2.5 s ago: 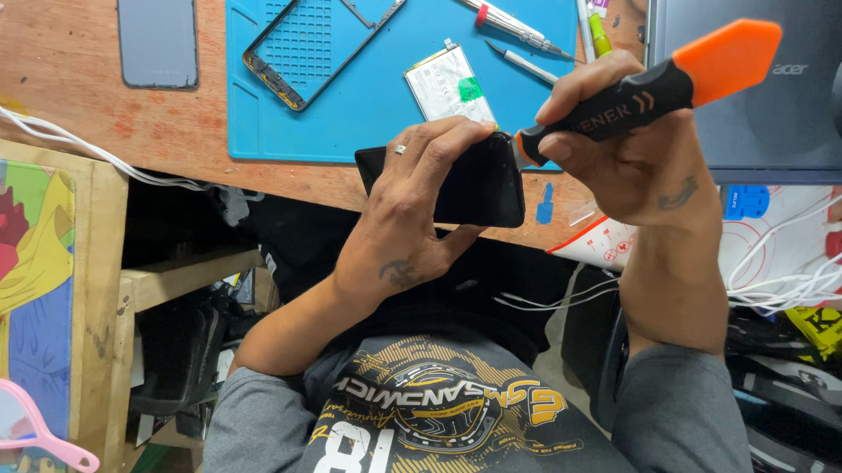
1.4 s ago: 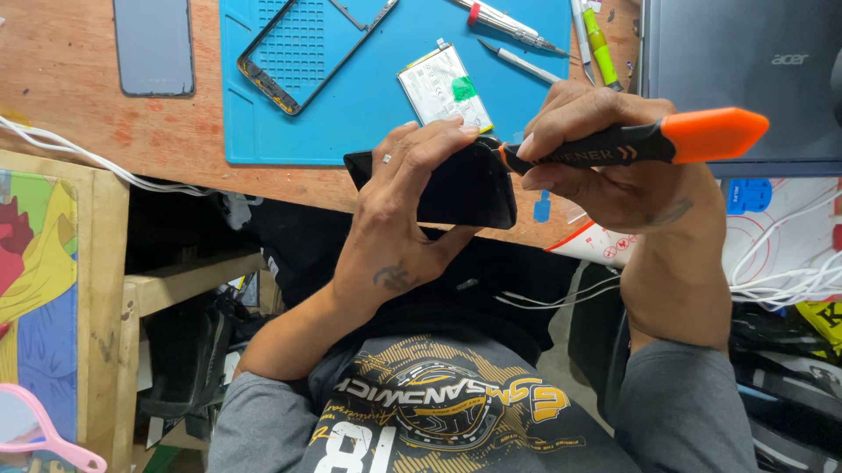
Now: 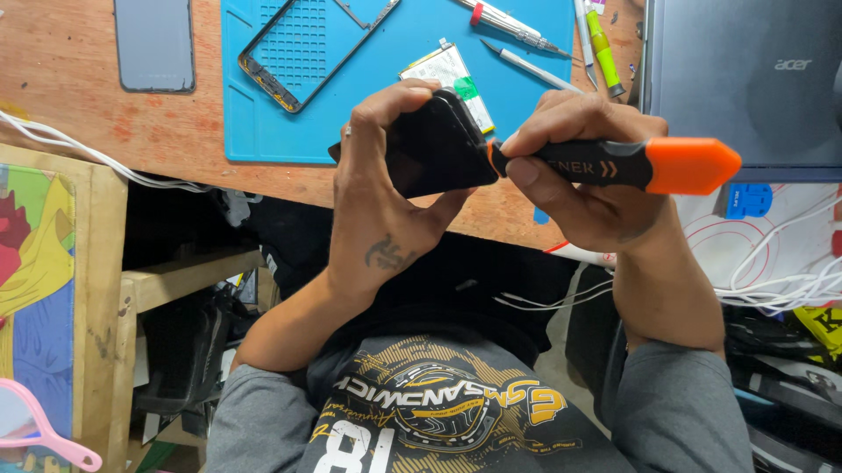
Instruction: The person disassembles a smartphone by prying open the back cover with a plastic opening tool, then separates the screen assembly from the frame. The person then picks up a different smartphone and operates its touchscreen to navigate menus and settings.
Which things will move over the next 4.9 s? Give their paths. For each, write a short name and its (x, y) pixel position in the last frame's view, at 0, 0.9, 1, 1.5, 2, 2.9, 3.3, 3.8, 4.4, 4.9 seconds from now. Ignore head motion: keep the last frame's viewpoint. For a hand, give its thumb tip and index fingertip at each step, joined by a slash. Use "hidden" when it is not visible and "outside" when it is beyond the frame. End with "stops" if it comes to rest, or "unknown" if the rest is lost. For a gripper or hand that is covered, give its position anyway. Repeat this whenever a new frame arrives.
orange and black opening tool: (610, 164) (579, 176) (580, 168) (543, 197) (534, 186) (525, 182) (521, 181) (519, 180) (513, 179) (509, 186)
black smartphone with gold flex cables: (424, 147) (403, 125) (402, 126) (380, 132) (369, 143) (362, 150) (358, 151) (357, 149) stops
left hand: (479, 178)/(414, 106) (466, 158)/(372, 90) (464, 158)/(370, 89) (442, 156)/(327, 109) (430, 166)/(314, 126) (427, 173)/(301, 129) (428, 170)/(300, 135) (434, 173)/(302, 139) (430, 164)/(296, 142) (403, 190)/(287, 148)
right hand: (512, 161)/(519, 142) (503, 161)/(518, 138) (502, 160)/(517, 135) (468, 178)/(485, 158) (467, 182)/(479, 161) (466, 187)/(470, 164) (463, 187)/(468, 161) (462, 186)/(471, 169) (456, 185)/(461, 165) (438, 187)/(439, 154)

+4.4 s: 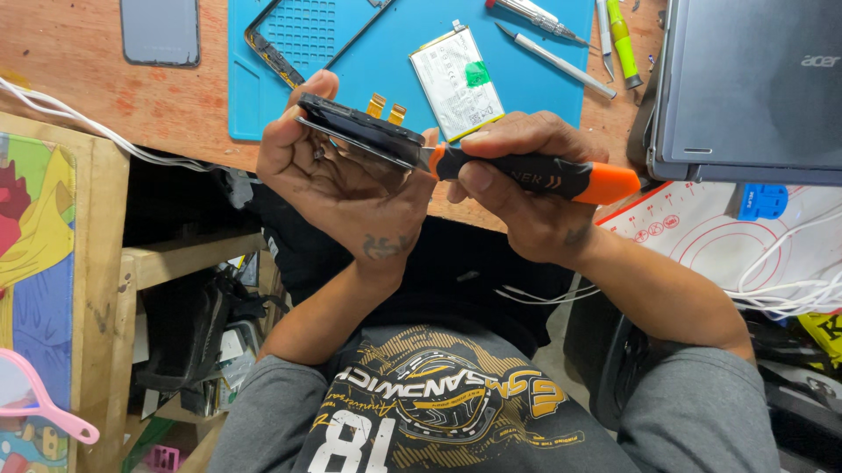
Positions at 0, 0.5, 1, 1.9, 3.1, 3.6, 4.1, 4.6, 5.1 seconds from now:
orange and black opening tool: (530, 172) (525, 180) (491, 193) (490, 202) (492, 177) (469, 202) (480, 186) (453, 217) (468, 182)
black smartphone with gold flex cables: (362, 137) (362, 136) (340, 145) (333, 129) (323, 141) (315, 154) (318, 162) (299, 156) (303, 160)
left hand: (442, 154)/(305, 124) (414, 179)/(297, 130) (417, 167)/(287, 136) (401, 160)/(279, 111) (393, 167)/(270, 133) (376, 174)/(253, 139) (379, 181)/(264, 152) (346, 176)/(237, 142) (353, 178)/(240, 141)
right hand: (470, 176)/(477, 156) (451, 178)/(455, 143) (426, 189)/(421, 157) (425, 187)/(426, 158) (431, 181)/(429, 156) (412, 194)/(415, 171) (425, 187)/(421, 169) (403, 197)/(402, 175) (420, 186)/(419, 172)

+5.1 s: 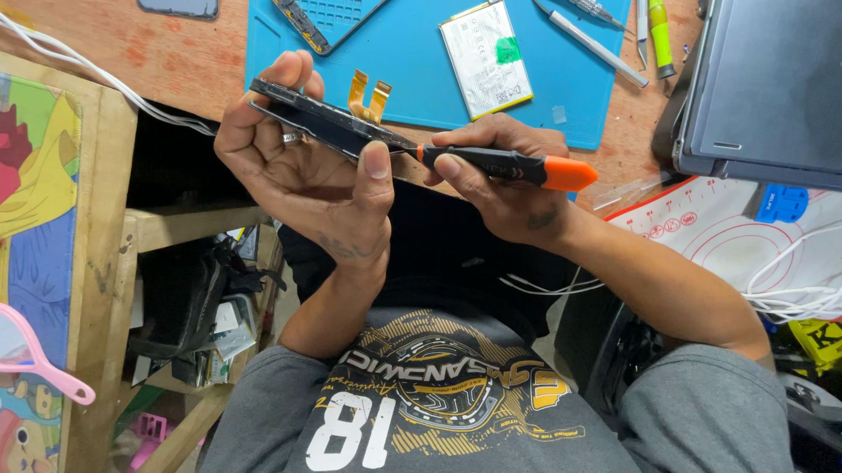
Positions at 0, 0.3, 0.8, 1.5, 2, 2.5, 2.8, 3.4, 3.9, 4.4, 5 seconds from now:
orange and black opening tool: (497, 163) (484, 189) (488, 169) (491, 169) (480, 180) (491, 159) (485, 169) (675, 112) (587, 63) (589, 83) (602, 73)
black smartphone with gold flex cables: (329, 124) (322, 116) (327, 122) (329, 135) (335, 133) (337, 132) (336, 132) (352, 138) (370, 143) (419, 149) (379, 172)
left hand: (382, 148)/(262, 98) (375, 143)/(251, 92) (378, 151)/(260, 101) (380, 172)/(251, 113) (392, 158)/(268, 110) (400, 169)/(274, 114) (399, 163)/(277, 112) (408, 190)/(296, 89) (420, 194)/(312, 100) (456, 200)/(362, 108) (422, 214)/(317, 143)
right hand: (447, 164)/(446, 148) (431, 172)/(438, 148) (434, 160)/(439, 140) (435, 165)/(437, 147) (427, 165)/(435, 144) (439, 154)/(440, 142) (433, 167)/(438, 146) (610, 90)/(594, 75) (565, 72)/(601, 67) (565, 82)/(604, 79) (457, 240)/(393, 84)

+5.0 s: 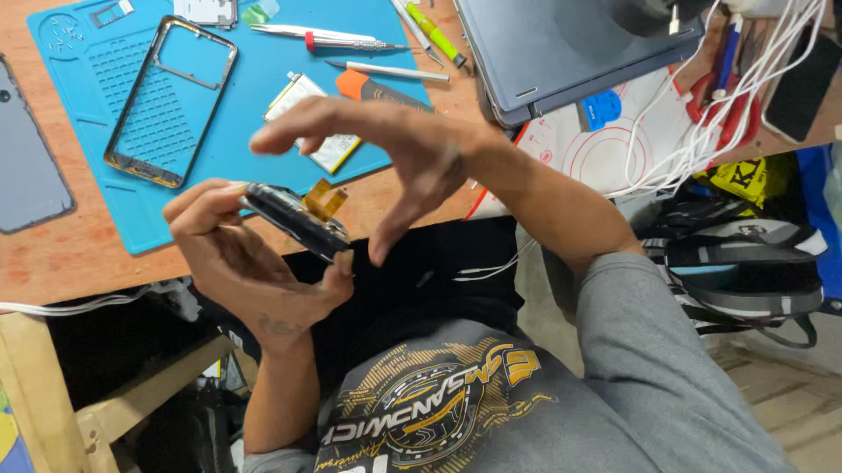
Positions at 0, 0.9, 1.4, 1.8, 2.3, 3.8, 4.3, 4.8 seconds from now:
black smartphone with gold flex cables: (299, 221) (420, 218) (418, 227) (420, 226) (422, 227) (421, 222) (413, 221) (403, 217)
left hand: (346, 249)/(237, 208) (440, 267)/(388, 171) (441, 274)/(391, 179) (442, 275)/(401, 180) (437, 279)/(403, 186) (428, 276)/(396, 187) (431, 275)/(376, 202) (416, 265)/(369, 193)
right hand: (383, 265)/(281, 147) (426, 273)/(411, 164) (427, 283)/(407, 175) (432, 280)/(415, 175) (432, 281)/(410, 170) (427, 269)/(409, 159) (423, 283)/(408, 159) (418, 281)/(394, 157)

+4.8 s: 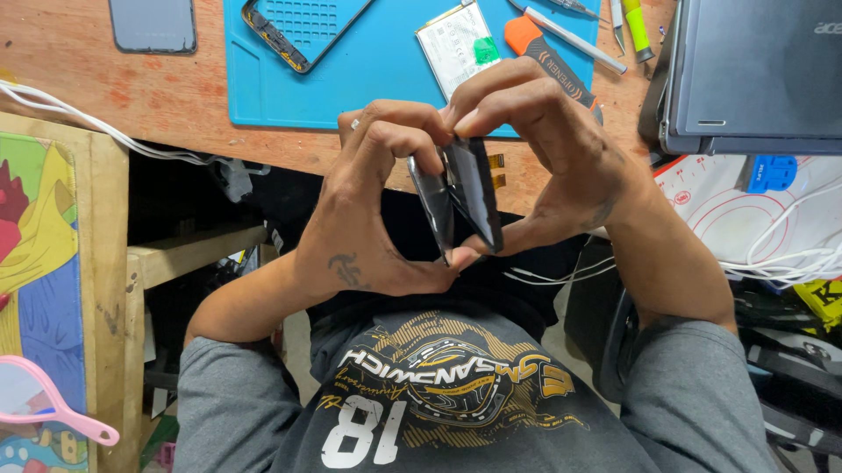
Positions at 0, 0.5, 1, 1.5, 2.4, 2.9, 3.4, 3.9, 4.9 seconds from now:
black smartphone with gold flex cables: (460, 194) (409, 186) (410, 179) (429, 180) (446, 178) (461, 138) (485, 88) (487, 86) (481, 92)
left hand: (465, 248)/(428, 164) (428, 236)/(380, 156) (428, 233)/(379, 148) (448, 233)/(410, 142) (449, 231)/(430, 136) (472, 216)/(420, 79) (472, 191)/(435, 67) (471, 172)/(452, 65) (460, 179)/(443, 69)
right hand: (465, 264)/(466, 128) (457, 195)/(465, 149) (469, 155)/(486, 145) (457, 244)/(439, 97) (447, 237)/(437, 110) (454, 213)/(450, 85) (460, 173)/(475, 42) (462, 172)/(469, 56) (461, 177)/(456, 64)

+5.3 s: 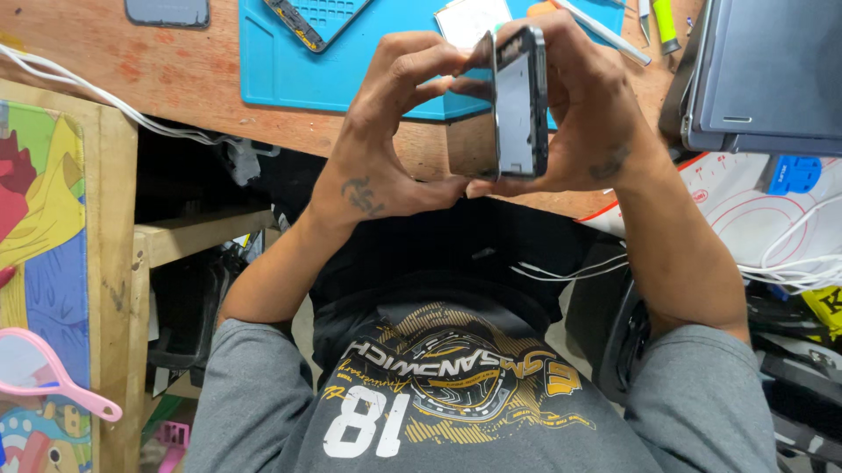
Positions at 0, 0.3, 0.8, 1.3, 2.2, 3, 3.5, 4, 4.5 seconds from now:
black smartphone with gold flex cables: (508, 105) (490, 128) (474, 125) (480, 86) (418, 77) (418, 67) (417, 66) (416, 68) (421, 76)
left hand: (471, 179)/(460, 70) (476, 184)/(451, 84) (479, 188)/(431, 86) (484, 180)/(442, 55) (402, 129)/(428, 68) (412, 125)/(419, 59) (412, 126)/(417, 60) (415, 123)/(425, 59) (459, 142)/(388, 22)
right hand: (477, 193)/(494, 55) (474, 200)/(478, 62) (470, 197)/(498, 59) (475, 184)/(506, 22) (454, 114)/(462, 88) (449, 116)/(448, 99) (462, 109)/(457, 98) (455, 113)/(449, 89) (457, 142)/(479, 61)

